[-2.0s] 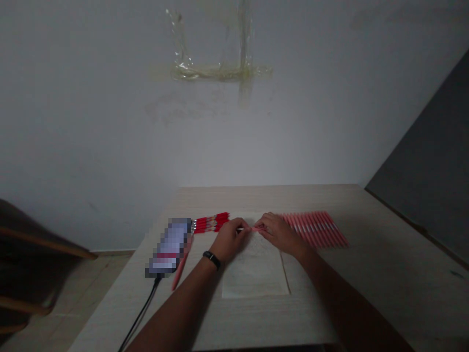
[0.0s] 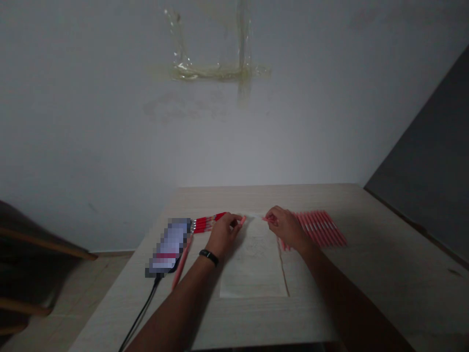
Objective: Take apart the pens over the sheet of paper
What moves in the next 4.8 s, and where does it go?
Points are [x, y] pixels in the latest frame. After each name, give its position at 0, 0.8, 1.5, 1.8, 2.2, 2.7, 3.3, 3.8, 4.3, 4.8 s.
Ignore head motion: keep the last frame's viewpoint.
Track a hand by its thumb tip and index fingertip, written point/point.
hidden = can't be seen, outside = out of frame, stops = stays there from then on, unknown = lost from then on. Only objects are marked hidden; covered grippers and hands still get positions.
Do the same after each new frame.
pink pen: [261, 218] [255, 225] [254, 225] [254, 225] [254, 226] [255, 226] [254, 227] [253, 227] [243, 219] [245, 222]
left hand: [241, 225]/[242, 221] [244, 228]/[249, 227] [244, 228]/[249, 228] [244, 228]/[249, 227] [244, 227]/[249, 227] [245, 227]/[249, 227] [246, 230]/[250, 229] [247, 230]/[250, 231] [247, 222]/[244, 221] [248, 224]/[247, 223]
right hand: [272, 223]/[267, 221] [266, 225]/[262, 226] [263, 225]/[264, 228] [263, 226]/[265, 227] [262, 225]/[265, 229] [262, 227]/[264, 227] [263, 221]/[267, 233] [261, 225]/[265, 231] [263, 227]/[258, 222] [263, 226]/[261, 227]

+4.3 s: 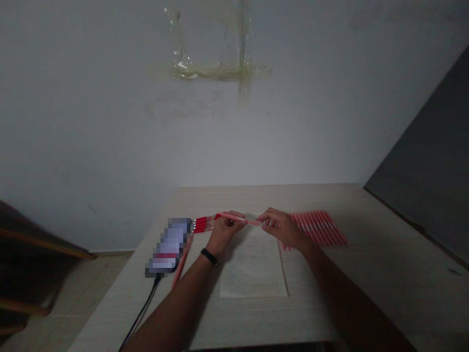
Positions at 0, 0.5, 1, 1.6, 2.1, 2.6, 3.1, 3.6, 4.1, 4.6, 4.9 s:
pink pen: [243, 219] [245, 221] [245, 220] [256, 215] [265, 221] [269, 220] [267, 220] [271, 218] [268, 210] [250, 221] [245, 216]
left hand: [247, 222]/[244, 220] [248, 224]/[247, 223] [248, 222]/[246, 221] [245, 220]/[243, 221] [253, 250]/[255, 231] [252, 251]/[254, 231] [253, 251]/[254, 231] [253, 251]/[255, 231] [253, 229]/[255, 227] [247, 219]/[250, 218] [239, 213]/[241, 212]
right hand: [263, 226]/[258, 222] [262, 226]/[260, 227] [261, 226]/[258, 225] [269, 214]/[269, 213] [266, 218]/[266, 222] [268, 218]/[268, 223] [268, 218]/[269, 223] [268, 216]/[270, 222] [270, 212]/[273, 210] [256, 228]/[258, 223] [264, 225]/[259, 223]

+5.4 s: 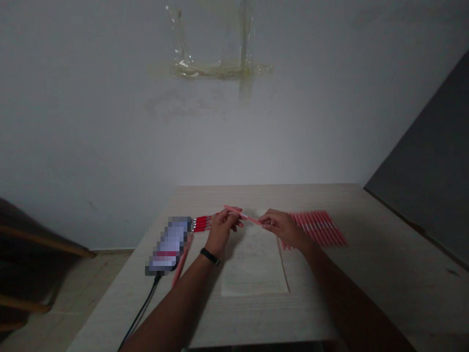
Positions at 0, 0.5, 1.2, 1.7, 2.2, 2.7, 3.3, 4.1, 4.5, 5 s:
pink pen: [245, 215] [247, 218] [248, 219] [245, 219] [246, 222] [269, 211] [348, 223] [340, 229] stops
left hand: [239, 212]/[242, 212] [241, 213]/[243, 213] [243, 215]/[245, 214] [244, 216]/[244, 219] [246, 218]/[248, 217] [255, 237]/[257, 229] [256, 240]/[258, 233] [253, 239]/[256, 231] stops
right hand: [264, 226]/[260, 225] [264, 227]/[261, 226] [260, 228]/[260, 229] [255, 235]/[255, 225] [254, 237]/[251, 229] [274, 219]/[274, 218] [352, 226]/[352, 227] [345, 231]/[344, 231] [346, 231]/[345, 231] [294, 224]/[294, 227]

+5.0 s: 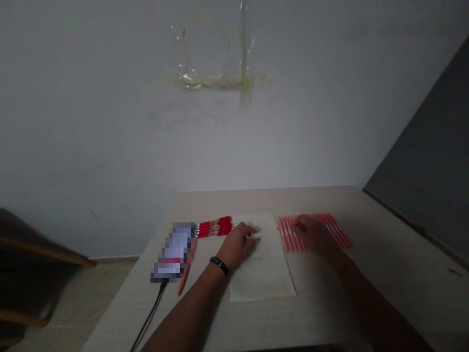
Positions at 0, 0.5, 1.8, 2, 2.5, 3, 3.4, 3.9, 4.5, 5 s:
pink pen: [187, 268] [187, 268] [216, 235] [234, 228] [250, 223] [254, 227] [252, 227] [253, 226] [253, 226] [253, 230]
left hand: [255, 240]/[257, 234] [249, 238]/[250, 234] [224, 243]/[224, 245] [240, 227]/[238, 223] [243, 225]/[239, 223] [248, 229]/[249, 230] [245, 228]/[246, 234] [245, 228]/[247, 230] stops
right hand: [296, 227]/[296, 229] [266, 227]/[265, 229] [264, 230]/[263, 233] [263, 229]/[262, 232] [263, 225]/[264, 229] [264, 225]/[264, 233] [261, 228]/[260, 227] [263, 227]/[261, 226] [263, 228]/[262, 228] [261, 232]/[260, 231]

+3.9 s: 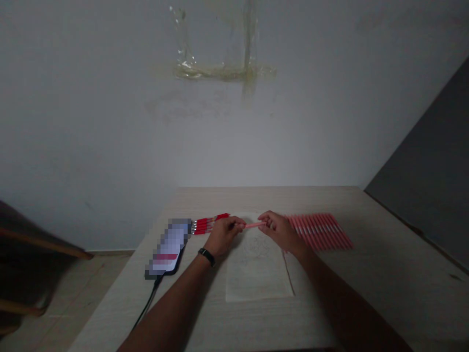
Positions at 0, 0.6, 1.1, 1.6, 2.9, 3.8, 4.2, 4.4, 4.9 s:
pink pen: [251, 225] [252, 224] [252, 229] [251, 232] [243, 231] [244, 238] [244, 237] stops
short pink pen section: hidden hidden hidden hidden [266, 229] [261, 230] [265, 224] [270, 219] [273, 218]
left hand: [243, 226]/[245, 229] [244, 226]/[246, 228] [245, 229]/[247, 230] [246, 231]/[249, 232] [246, 233]/[245, 228] [250, 241]/[251, 242] [248, 241]/[253, 239] [247, 240]/[252, 238] [245, 237]/[249, 237]
right hand: [262, 225]/[260, 224] [261, 226]/[261, 227] [259, 230]/[259, 230] [258, 236]/[256, 233] [266, 232]/[260, 230] [260, 235]/[257, 234] [264, 227]/[259, 228] [268, 222]/[263, 222] [270, 220]/[267, 219]

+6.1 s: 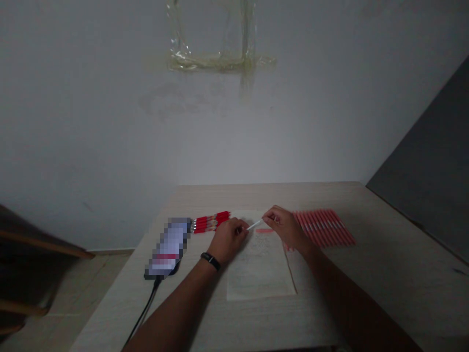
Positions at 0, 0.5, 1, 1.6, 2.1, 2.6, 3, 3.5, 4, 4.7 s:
pink pen: [241, 231] [243, 232] [239, 229] [242, 233] [246, 231] [242, 231] [244, 229] [245, 226] [252, 223] [247, 224]
white pen refill: [255, 224] [257, 227] [252, 223] [258, 227] [257, 234] [256, 243] [260, 245] stops
right hand: [266, 219]/[265, 222] [266, 224]/[266, 226] [267, 232]/[268, 233] [267, 224]/[264, 223] [262, 235]/[261, 235] [270, 243]/[267, 242] [264, 235]/[265, 236] [256, 234]/[254, 228] [262, 220]/[264, 219] [254, 235]/[256, 230]

